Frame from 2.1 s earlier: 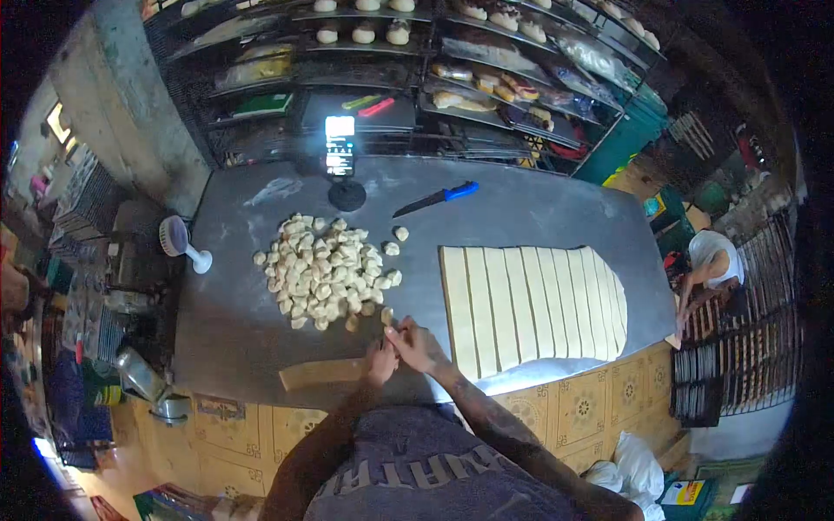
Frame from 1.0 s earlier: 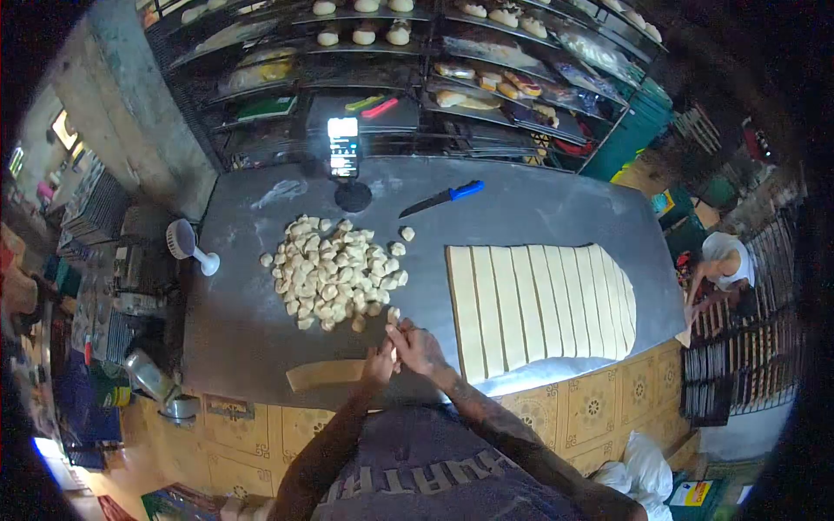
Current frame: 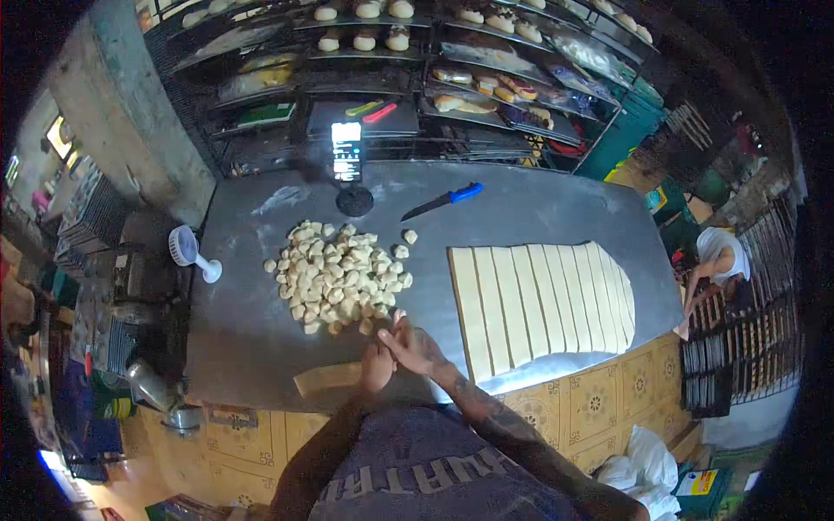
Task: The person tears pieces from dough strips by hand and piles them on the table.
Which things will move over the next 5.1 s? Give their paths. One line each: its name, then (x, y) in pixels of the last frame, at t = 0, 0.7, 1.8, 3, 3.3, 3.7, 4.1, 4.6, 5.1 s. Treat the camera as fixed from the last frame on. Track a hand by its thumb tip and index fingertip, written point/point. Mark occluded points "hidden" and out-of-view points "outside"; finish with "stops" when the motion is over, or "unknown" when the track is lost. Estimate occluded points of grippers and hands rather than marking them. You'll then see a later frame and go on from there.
dough strip: (335, 376) (352, 368) (353, 373) (352, 371) (328, 378) (351, 378) (362, 373) (343, 379) (357, 372)
left hand: (394, 350)/(384, 338) (356, 323)/(374, 336) (359, 328)/(371, 332) (350, 330)/(367, 343) (376, 341)/(373, 335) (399, 351)/(389, 333) (359, 327)/(365, 325) (378, 345)/(371, 336) (364, 330)/(370, 331)
right hand: (387, 336)/(389, 332) (372, 331)/(374, 314) (378, 315)/(384, 293) (367, 330)/(370, 315) (375, 332)/(376, 321) (389, 326)/(390, 325) (369, 338)/(372, 327) (380, 339)/(388, 341) (369, 316)/(369, 303)

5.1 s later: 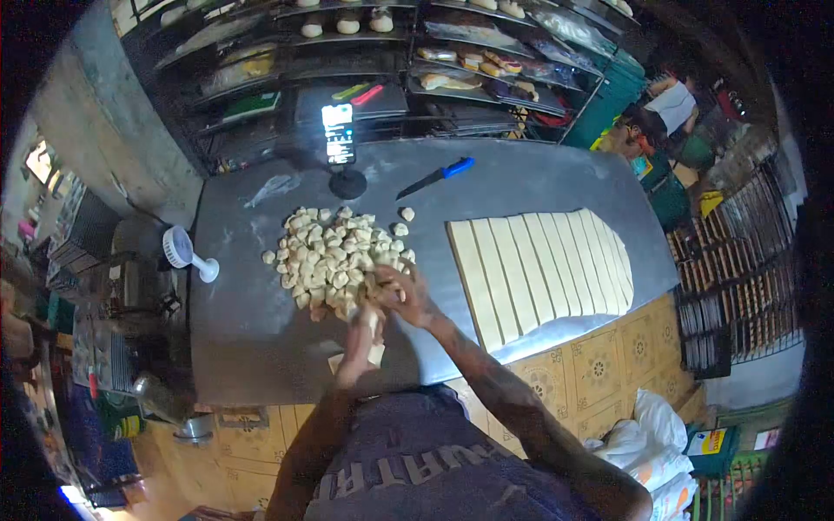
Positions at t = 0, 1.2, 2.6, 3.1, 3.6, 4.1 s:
dough strip: (371, 353) (371, 351) (381, 353) (389, 344) (380, 354) (416, 341)
left hand: (375, 309)/(380, 311) (360, 308)/(363, 302) (419, 337)/(403, 321) (403, 333)/(403, 317) (405, 324)/(406, 322) (417, 330)/(409, 327)
right hand: (380, 294)/(379, 281) (371, 326)/(370, 304) (408, 314)/(413, 315) (398, 285)/(401, 274) (406, 324)/(408, 319) (403, 294)/(410, 284)

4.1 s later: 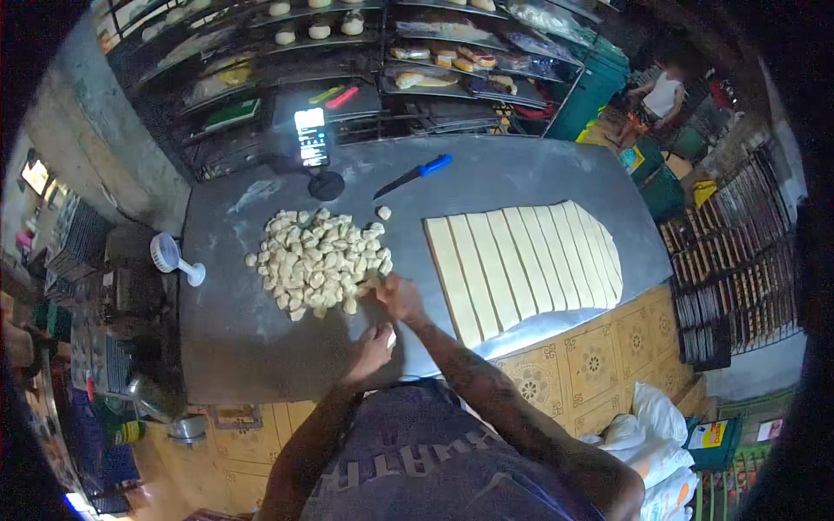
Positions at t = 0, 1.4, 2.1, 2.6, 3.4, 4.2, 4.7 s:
dough strip: (388, 339) (373, 348) (389, 334) (382, 350) (351, 334) (383, 341) (365, 338)
left hand: (388, 327)/(382, 324) (352, 310)/(372, 318) (380, 314)/(380, 319) (356, 322)/(380, 325) (340, 303)/(353, 303) (377, 321)/(370, 310) (354, 305)/(365, 304)
right hand: (375, 291)/(382, 281) (367, 329)/(368, 319) (375, 279)/(376, 276) (376, 322)/(378, 322) (360, 297)/(358, 285) (370, 300)/(371, 302) (359, 326)/(360, 319)

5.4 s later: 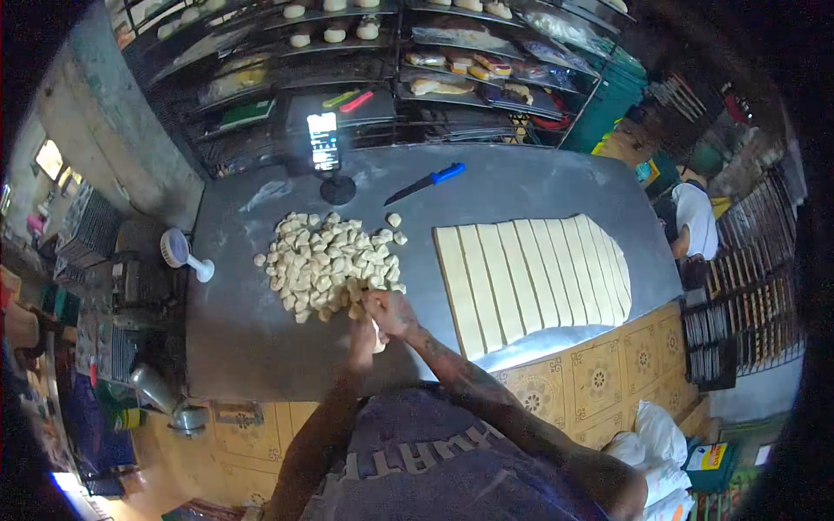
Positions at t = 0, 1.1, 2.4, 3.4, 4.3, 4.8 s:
dough strip: (457, 292) (457, 292) (457, 292) (457, 292) (424, 363) (400, 350)
left hand: (372, 313)/(374, 312) (370, 316)/(371, 320) (373, 317)/(382, 323) (403, 354)/(403, 350) (398, 364)/(403, 333) (363, 352)/(364, 347)
right hand: (367, 304)/(367, 301) (363, 306)/(366, 305) (367, 306)/(373, 310) (425, 301)/(418, 290) (476, 324)/(473, 305) (443, 359)/(450, 328)

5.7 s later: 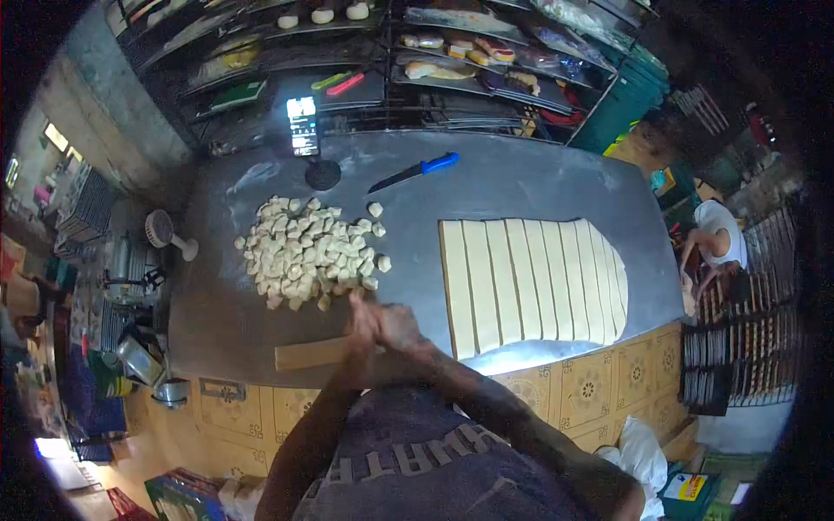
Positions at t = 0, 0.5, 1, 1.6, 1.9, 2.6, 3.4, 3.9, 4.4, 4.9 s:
dough strip: (328, 350) (317, 353) (330, 351) (316, 355) (324, 353) (315, 352) stops
left hand: (372, 311)/(372, 303) (357, 323)/(360, 309) (380, 324)/(382, 325) (346, 301)/(359, 308) (386, 320)/(374, 308) (356, 309)/(352, 305) (373, 335)/(368, 320) (366, 323)/(353, 309) (361, 312)/(358, 309) (351, 311)/(346, 299)
right hand: (365, 312)/(372, 308) (361, 286)/(372, 273) (376, 317)/(386, 317) (351, 299)/(354, 287) (365, 314)/(371, 313) (350, 295)/(354, 284) (365, 290)/(372, 284) (346, 320)/(354, 309) (352, 294)/(358, 285) (339, 320)/(344, 310)

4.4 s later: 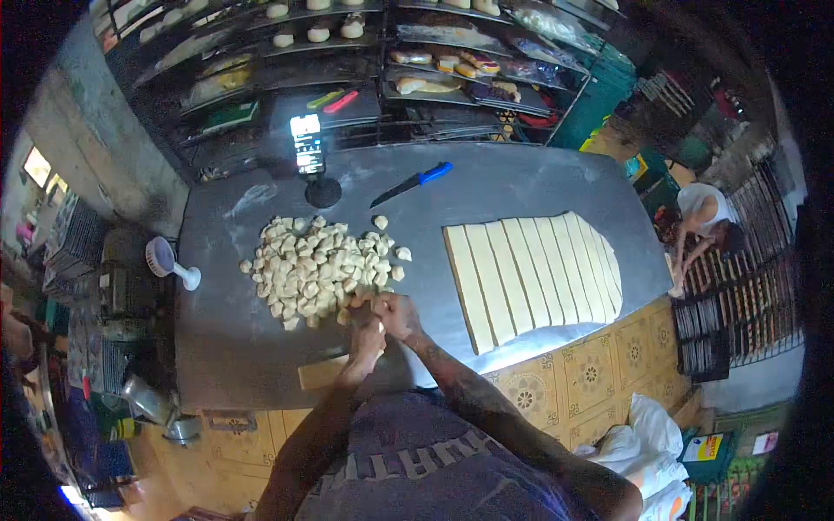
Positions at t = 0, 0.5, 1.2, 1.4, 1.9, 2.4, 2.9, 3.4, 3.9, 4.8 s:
dough strip: (334, 371) (337, 370) (328, 372) (329, 370) (333, 371) (332, 370) (348, 367) (361, 361) stops
left hand: (386, 320)/(380, 318) (372, 322)/(365, 311) (380, 340)/(375, 322) (370, 326)/(359, 315) (370, 338)/(359, 318) (367, 332)/(363, 320) (396, 333)/(379, 311) (360, 330)/(366, 331) (385, 329)/(372, 315) (346, 322)/(364, 320)
right hand: (376, 303)/(379, 295) (372, 328)/(374, 319) (382, 295)/(386, 288) (365, 326)/(368, 314) (364, 319)/(371, 322) (365, 317)/(370, 302) (384, 313)/(391, 319) (375, 314)/(374, 297) (388, 320)/(389, 315) (360, 335)/(361, 326)

